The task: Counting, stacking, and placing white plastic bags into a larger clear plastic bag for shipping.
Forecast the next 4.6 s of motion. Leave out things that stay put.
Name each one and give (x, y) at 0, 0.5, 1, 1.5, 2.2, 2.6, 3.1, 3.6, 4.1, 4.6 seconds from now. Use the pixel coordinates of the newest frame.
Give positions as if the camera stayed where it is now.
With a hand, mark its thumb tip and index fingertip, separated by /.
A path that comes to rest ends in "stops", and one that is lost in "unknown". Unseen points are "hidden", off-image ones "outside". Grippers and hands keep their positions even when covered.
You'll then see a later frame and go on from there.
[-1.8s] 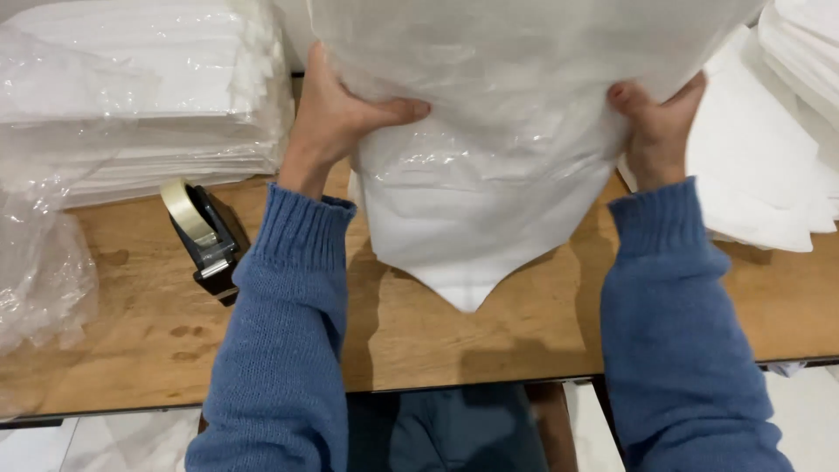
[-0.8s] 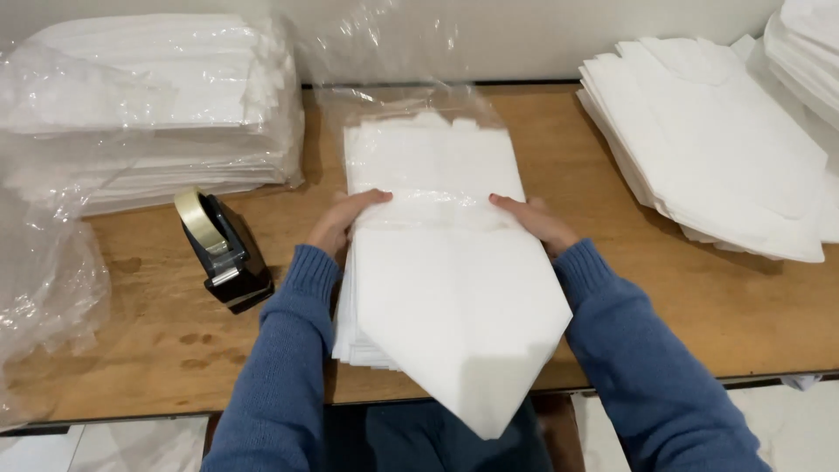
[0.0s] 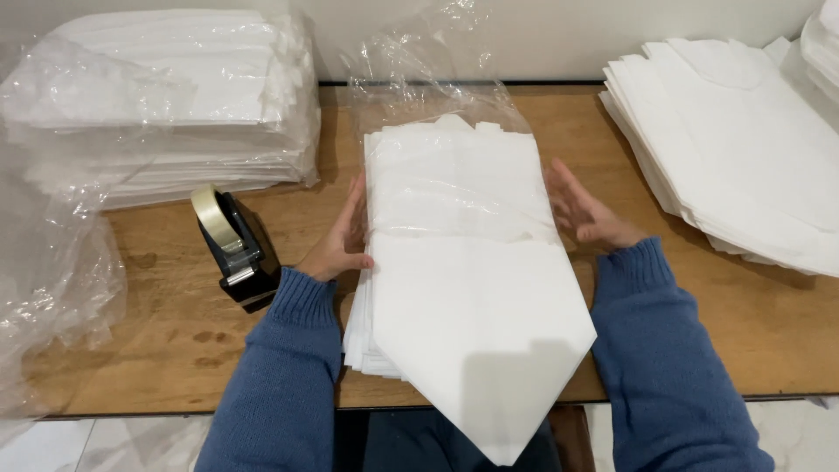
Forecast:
stack of white plastic bags: (465, 262) (458, 254) (457, 257) (458, 260) (456, 257) (457, 258) (458, 257) (450, 236) (440, 233) (438, 209)
clear plastic packing bag: (446, 144) (446, 145) (447, 163) (447, 177) (448, 182) (449, 191) (449, 191) (444, 196) (434, 199) (436, 187)
left hand: (383, 262)/(359, 174) (382, 246)/(355, 188) (345, 216)/(357, 231) (353, 222)/(361, 227) (353, 227)/(348, 194) (362, 243)/(372, 245) (378, 379)/(359, 250) (397, 336)/(373, 300) (386, 401)/(362, 274) (393, 355)/(354, 250)
right hand: (563, 244)/(550, 161) (546, 246)/(550, 195) (564, 201)/(549, 213) (561, 203)/(548, 219) (560, 206)/(537, 191) (562, 221)/(541, 222) (578, 352)/(566, 234) (524, 319)/(552, 245) (520, 393)/(543, 257) (519, 370)/(522, 239)

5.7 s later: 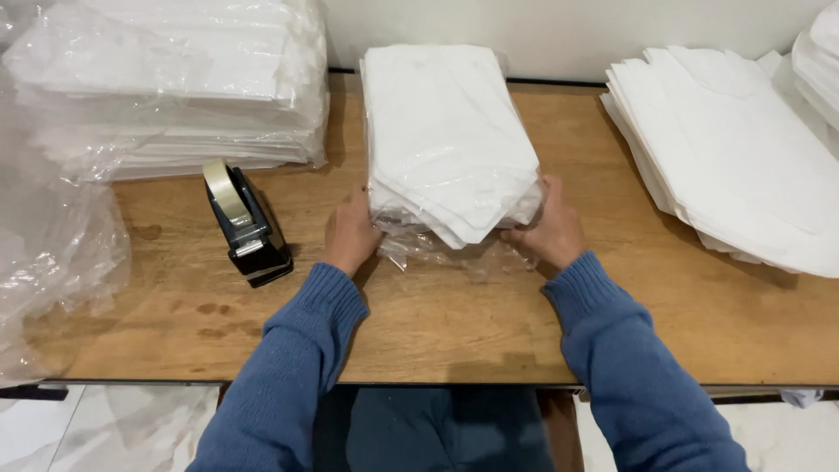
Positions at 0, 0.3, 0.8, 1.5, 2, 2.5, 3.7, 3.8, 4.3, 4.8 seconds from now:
left hand: (385, 224)/(369, 200) (373, 204)/(368, 196) (371, 223)/(383, 191) (460, 293)/(462, 285) (475, 310)/(471, 302) (478, 222)/(490, 212) (458, 268)/(467, 261) (459, 277)/(464, 271) (447, 271)/(447, 264) (440, 294)/(450, 276)
right hand: (498, 236)/(534, 186) (503, 213)/(529, 162) (496, 239)/(502, 182) (471, 196)/(468, 166) (476, 207)/(470, 173) (456, 220)/(449, 195) (492, 268)/(492, 253) (495, 265)/(489, 258) (478, 261)/(469, 254) (489, 276)/(468, 249)

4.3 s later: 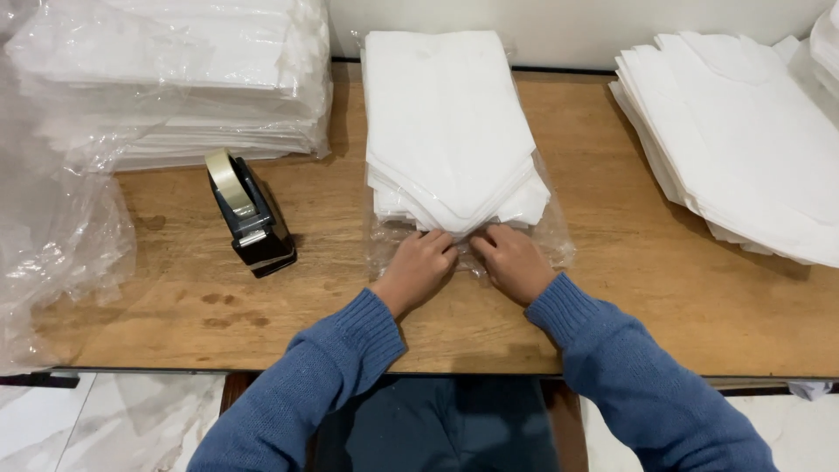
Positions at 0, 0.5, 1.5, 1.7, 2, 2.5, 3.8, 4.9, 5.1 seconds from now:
left hand: (453, 260)/(454, 253) (446, 283)/(456, 266) (461, 306)/(460, 255) (452, 297)/(448, 263) (382, 241)/(347, 210) (385, 248)/(364, 210) (397, 255)/(395, 247) (418, 238)/(417, 234) (432, 249)/(436, 240)
right hand: (485, 251)/(476, 244) (496, 266)/(474, 239) (499, 254)/(493, 242) (461, 248)/(446, 240) (451, 257)/(429, 236) (409, 256)/(411, 231) (415, 263)/(415, 248) (534, 251)/(536, 245) (559, 247)/(540, 241)

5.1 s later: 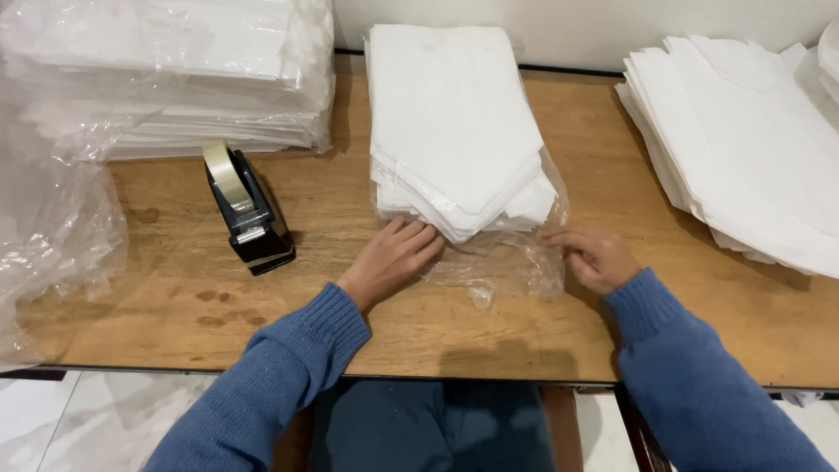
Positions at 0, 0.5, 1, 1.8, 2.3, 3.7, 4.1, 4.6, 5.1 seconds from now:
left hand: (435, 251)/(439, 242) (429, 250)/(441, 234) (424, 250)/(437, 234) (431, 258)/(457, 243) (438, 252)/(463, 231) (413, 293)/(411, 245) (423, 271)/(419, 257) (425, 234)/(416, 238) (419, 219)/(421, 214)
right hand: (564, 251)/(544, 245) (533, 247)/(535, 242) (513, 249)/(513, 248) (557, 268)/(548, 262) (549, 246)/(543, 244) (503, 237)/(506, 243) (514, 277)/(498, 233) (508, 280)/(499, 238) (529, 243)/(530, 222)

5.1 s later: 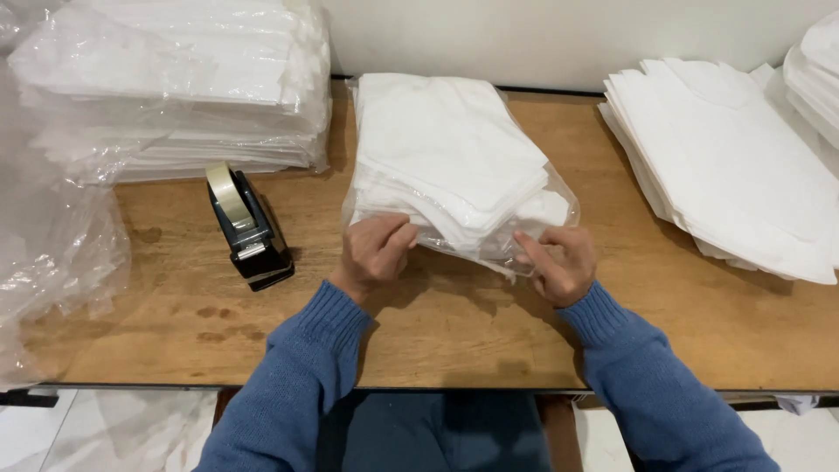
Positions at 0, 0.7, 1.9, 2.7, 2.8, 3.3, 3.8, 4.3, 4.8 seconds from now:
stack of white plastic bags: (448, 159) (442, 166) (439, 163) (436, 173) (435, 181) (440, 196) stops
clear plastic packing bag: (451, 165) (444, 169) (440, 166) (436, 176) (436, 189) (441, 216) (444, 218) stops
left hand: (414, 235)/(416, 230) (409, 182)/(406, 193) (397, 198)/(397, 210) (407, 229)/(402, 241) (409, 271)/(397, 277) (387, 346)/(360, 316) (325, 345)/(329, 325) (348, 355)/(370, 340) (322, 310)/(386, 316)
right hand: (520, 256)/(520, 236) (531, 211)/(518, 236) (490, 226)/(501, 222) (482, 278)/(490, 259) (495, 322)/(501, 312) (511, 338)/(537, 341) (590, 324)/(592, 313) (595, 346)/(561, 322) (566, 313)/(554, 301)

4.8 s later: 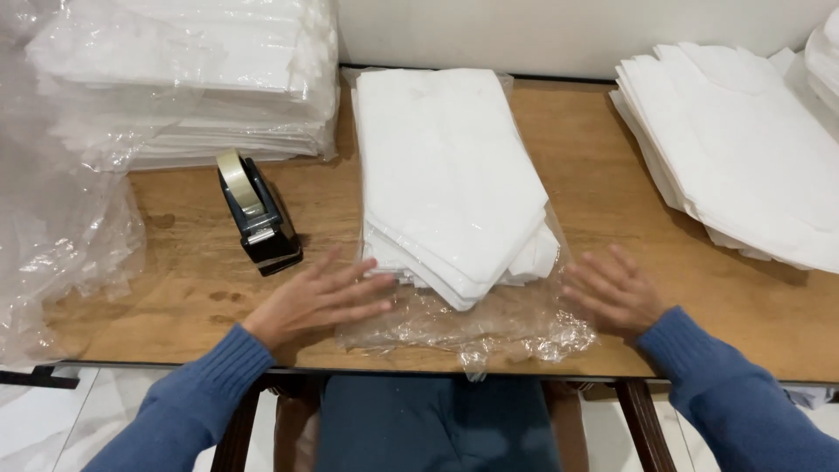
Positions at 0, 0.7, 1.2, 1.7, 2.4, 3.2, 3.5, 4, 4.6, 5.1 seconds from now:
stack of white plastic bags: (450, 184) (447, 175) (447, 167) (445, 162) (442, 143) (438, 135) (440, 135) (436, 136) (429, 136) (428, 135)
clear plastic packing bag: (454, 207) (450, 181) (448, 172) (446, 167) (442, 147) (438, 139) (440, 139) (436, 140) stops
left hand: (330, 294)/(392, 299) (360, 261)/(393, 260) (348, 241)/(364, 249) (349, 203)/(349, 231) (367, 182)/(356, 191) (444, 203)/(426, 181) (443, 191)/(419, 187) (441, 184)/(413, 190) stops
right hand: (572, 300)/(560, 287) (556, 278)/(533, 293) (561, 250)/(552, 276) (566, 213)/(549, 242) (537, 189)/(539, 189) (530, 187)/(527, 188) (537, 181)/(539, 187) (543, 175)/(538, 202) (294, 232)/(305, 218) (256, 219)/(266, 229)

